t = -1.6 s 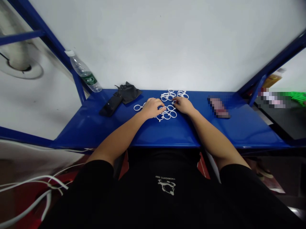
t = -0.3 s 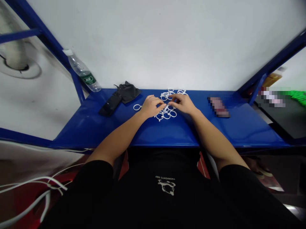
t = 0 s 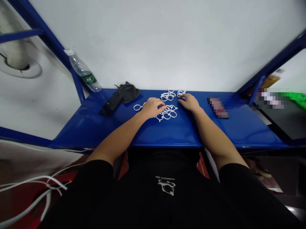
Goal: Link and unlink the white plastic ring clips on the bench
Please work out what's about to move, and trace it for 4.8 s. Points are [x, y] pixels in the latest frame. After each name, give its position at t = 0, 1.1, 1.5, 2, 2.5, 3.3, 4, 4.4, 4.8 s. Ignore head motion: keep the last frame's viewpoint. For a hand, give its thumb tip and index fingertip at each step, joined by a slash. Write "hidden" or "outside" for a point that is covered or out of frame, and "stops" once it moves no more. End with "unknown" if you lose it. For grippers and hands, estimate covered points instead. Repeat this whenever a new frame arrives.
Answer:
linked white ring clips: [182, 97] [164, 102] [164, 101] [164, 100] [166, 98] [165, 97] [165, 98] [165, 101] [166, 102]
left hand: [166, 106]/[164, 107] [162, 105]/[162, 108] [162, 104]/[164, 105] [164, 102]/[160, 103] [163, 103]/[161, 104] [161, 94]/[163, 98] [160, 97]/[161, 97] [165, 103]/[165, 100] [164, 103]/[166, 102]
right hand: [179, 100]/[179, 97] [166, 105]/[164, 105] [165, 106]/[164, 105] [168, 102]/[168, 102] [172, 98]/[171, 95] [171, 100]/[168, 100] [166, 103]/[164, 102] [166, 103]/[164, 104] [166, 103]/[167, 105]

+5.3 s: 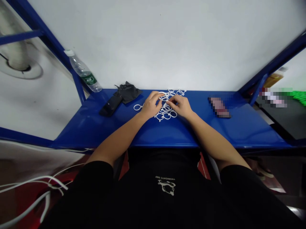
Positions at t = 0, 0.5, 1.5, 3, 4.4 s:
white plastic ring clip: [137, 107] [137, 107] [137, 107] [147, 106] hidden
left hand: [160, 100]/[165, 95] [163, 102]/[165, 102] [163, 102]/[165, 103] [168, 109]/[166, 103] [166, 108]/[167, 109]
right hand: [167, 102]/[169, 104] [167, 103]/[166, 103] [167, 103]/[167, 105] [177, 101]/[173, 99] [181, 97]/[180, 91]

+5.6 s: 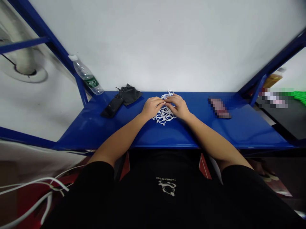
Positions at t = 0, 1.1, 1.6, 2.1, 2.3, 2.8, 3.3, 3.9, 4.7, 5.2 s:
linked white ring clips: hidden hidden [171, 100] [172, 98] [172, 100] [168, 98] [167, 101] [168, 104] [167, 105] [165, 105]
left hand: [164, 103]/[165, 103] [163, 111]/[163, 112] [164, 108]/[164, 108] [165, 109]/[164, 108] [165, 109]/[164, 108] [164, 107]/[166, 100] [164, 105]/[164, 105] [168, 108]/[166, 107] [165, 106]/[168, 104] [164, 104]/[166, 103]

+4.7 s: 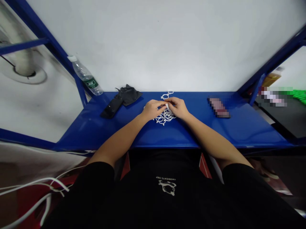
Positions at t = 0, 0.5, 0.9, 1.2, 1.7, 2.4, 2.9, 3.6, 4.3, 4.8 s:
left hand: [165, 106]/[167, 104] [163, 104]/[166, 103] [162, 104]/[165, 103] [163, 103]/[166, 103] [163, 103]/[164, 104] [167, 111]/[167, 111] [166, 109]/[166, 107] stops
right hand: [168, 103]/[164, 102] [165, 103]/[165, 105] [164, 105]/[166, 107] [165, 104]/[165, 105] [165, 104]/[164, 105] [173, 104]/[171, 102] [168, 101]/[167, 101] [164, 106]/[166, 107] [166, 102]/[168, 106] [170, 103]/[168, 103]

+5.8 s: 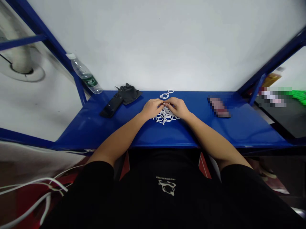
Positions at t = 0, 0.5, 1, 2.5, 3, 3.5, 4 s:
linked white ring clips: [164, 104] [165, 105] [165, 105] [170, 104] [170, 104] [167, 107] hidden
left hand: [163, 105]/[164, 106] [164, 105]/[163, 109] [164, 105]/[161, 111] [165, 108]/[166, 107] [167, 108]/[169, 107] [161, 101]/[162, 100] [160, 104]/[160, 102]

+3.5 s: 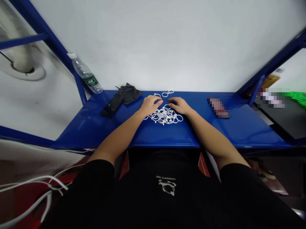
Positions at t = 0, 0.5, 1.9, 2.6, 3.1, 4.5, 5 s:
white plastic ring clip: [157, 95] [157, 99] [165, 103] [164, 105] hidden hidden hidden
linked pair of white ring clips: [167, 94] [167, 94] [167, 94] [167, 94] [167, 94] [166, 100] [167, 99]
right hand: [169, 104]/[167, 101] [165, 108]/[163, 105] [165, 103]/[166, 104] [164, 103]/[165, 94] [168, 103]/[168, 97] [165, 104]/[164, 105] [168, 100]/[166, 100]

